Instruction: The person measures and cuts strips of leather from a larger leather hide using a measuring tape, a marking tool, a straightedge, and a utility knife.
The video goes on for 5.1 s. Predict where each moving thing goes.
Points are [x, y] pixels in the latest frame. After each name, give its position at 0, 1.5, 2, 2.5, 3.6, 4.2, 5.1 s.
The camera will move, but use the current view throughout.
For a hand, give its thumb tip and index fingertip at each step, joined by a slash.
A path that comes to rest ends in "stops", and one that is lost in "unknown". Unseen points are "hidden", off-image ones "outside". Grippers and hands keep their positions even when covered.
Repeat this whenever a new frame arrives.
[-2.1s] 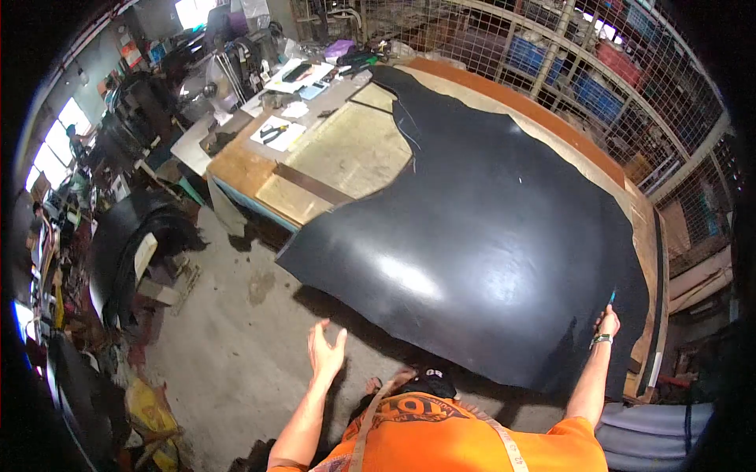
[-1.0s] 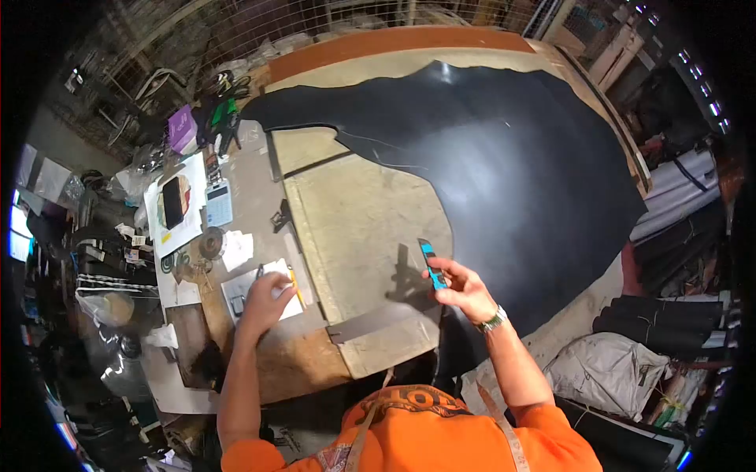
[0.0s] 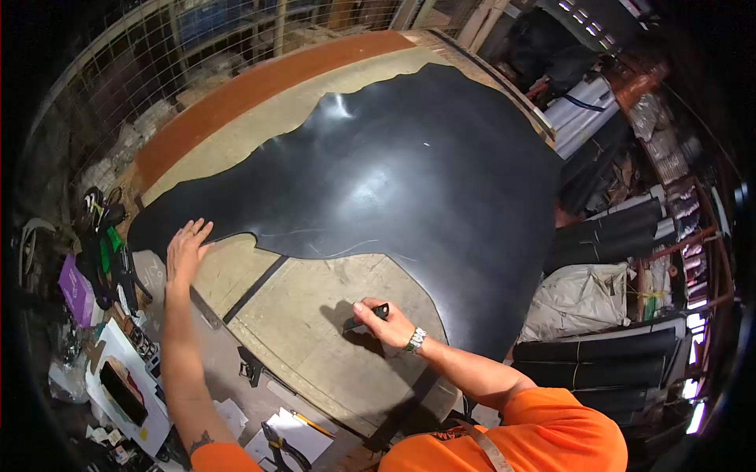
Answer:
large black leather hide: [408, 189] [408, 189] [400, 191] [423, 169] [387, 191] stops
teal utility knife: [369, 315] [267, 254] [286, 295] [298, 291] [235, 250] [244, 255] [235, 245]
left hand: [210, 247]/[207, 224] [208, 249]/[203, 239] [212, 243]/[213, 232] [196, 194]/[198, 191] [213, 245]/[209, 235] [212, 241]/[209, 235] [209, 237]/[205, 229]
right hand: [355, 308]/[361, 322] [248, 247]/[250, 249] [281, 304]/[284, 294] [279, 289]/[294, 297] [236, 255]/[238, 248] [233, 252]/[234, 246] [224, 242]/[226, 236]

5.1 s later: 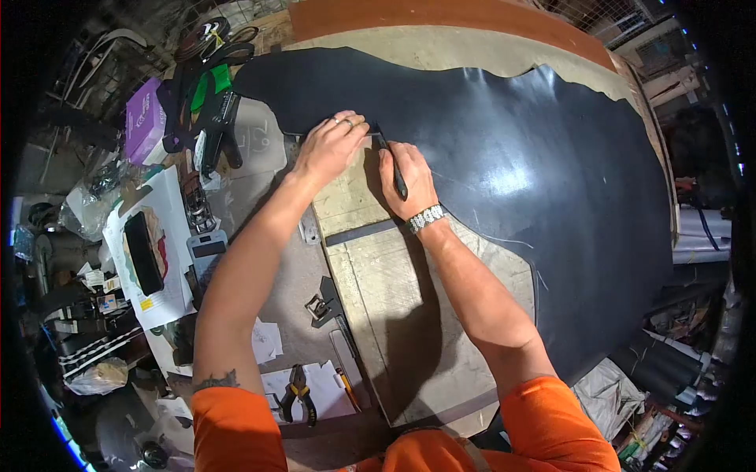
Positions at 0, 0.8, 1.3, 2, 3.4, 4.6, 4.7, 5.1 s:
large black leather hide: [537, 189] [542, 191] [531, 211] stops
teal utility knife: [392, 163] [373, 97] [395, 55] [491, 139] [491, 139] [491, 139] [491, 139] [481, 129]
black leather offcut: hidden [297, 73] [262, 54] outside outside hidden hidden hidden
left hand: [364, 134]/[364, 123] [350, 86]/[347, 84] outside/[204, 9] unknown
right hand: [387, 153]/[389, 147] [370, 85]/[375, 85] [398, 45]/[384, 52] [514, 315]/[500, 326] [483, 470]/[485, 467] [595, 382]/[592, 383] [603, 377]/[600, 379] [612, 377]/[609, 379]

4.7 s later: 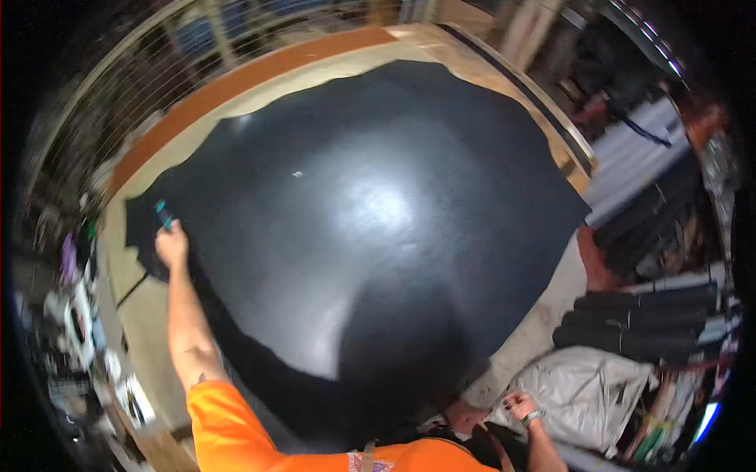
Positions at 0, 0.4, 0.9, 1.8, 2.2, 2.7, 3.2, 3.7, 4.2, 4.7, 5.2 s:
large black leather hide: [354, 236] [354, 236] [354, 236] [451, 207] [427, 214] [387, 245] [367, 316] [447, 335] [418, 314] [407, 333] [400, 357]
teal utility knife: [164, 216] [163, 212] [397, 195] [548, 136] [552, 146] [552, 146] [552, 146] hidden hidden hidden hidden
left hand: [176, 221]/[167, 229] [170, 216]/[165, 223] [378, 208]/[380, 218] [449, 378]/[446, 370] [404, 424]/[399, 423] [521, 343]/[477, 328] [598, 291]/[574, 299] [576, 364]/[567, 359] [323, 471]/[335, 449] [277, 469]/[279, 454] outside/[283, 471]
right hand: [506, 398]/[505, 401] [521, 396]/[520, 399] [511, 262]/[501, 259] [550, 141]/[553, 138] [592, 188]/[598, 180] [593, 208]/[598, 222] [634, 296]/[634, 273] [559, 360]/[549, 349] [493, 377]/[479, 373] [492, 371]/[479, 367] [497, 377]/[488, 373]

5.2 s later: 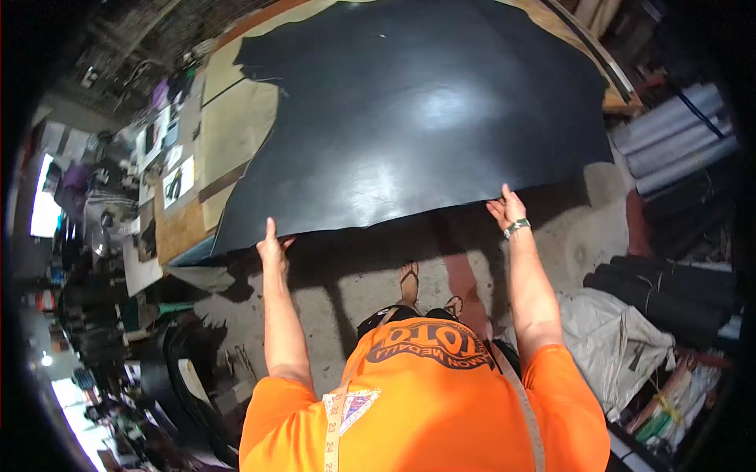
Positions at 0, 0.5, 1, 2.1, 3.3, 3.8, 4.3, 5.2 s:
large black leather hide: [413, 112] [397, 123] [425, 162] [442, 138] [512, 203] [530, 196] [558, 183] [451, 64]
left hand: [270, 217]/[277, 221] [275, 248]/[281, 252] [291, 317]/[296, 312] [349, 304]/[345, 317] [634, 140]/[628, 135] unknown
right hand: [503, 182]/[498, 186] [513, 195]/[507, 194] [528, 246]/[523, 250] [560, 208]/[557, 223] [605, 250]/[603, 254] unknown

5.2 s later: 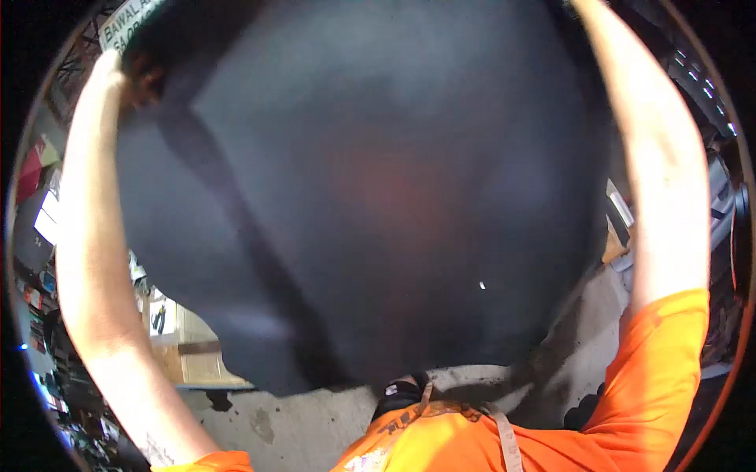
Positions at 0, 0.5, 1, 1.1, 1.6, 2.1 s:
large black leather hide: [417, 281] [395, 218] [406, 239] [409, 244] [389, 265] [387, 248]

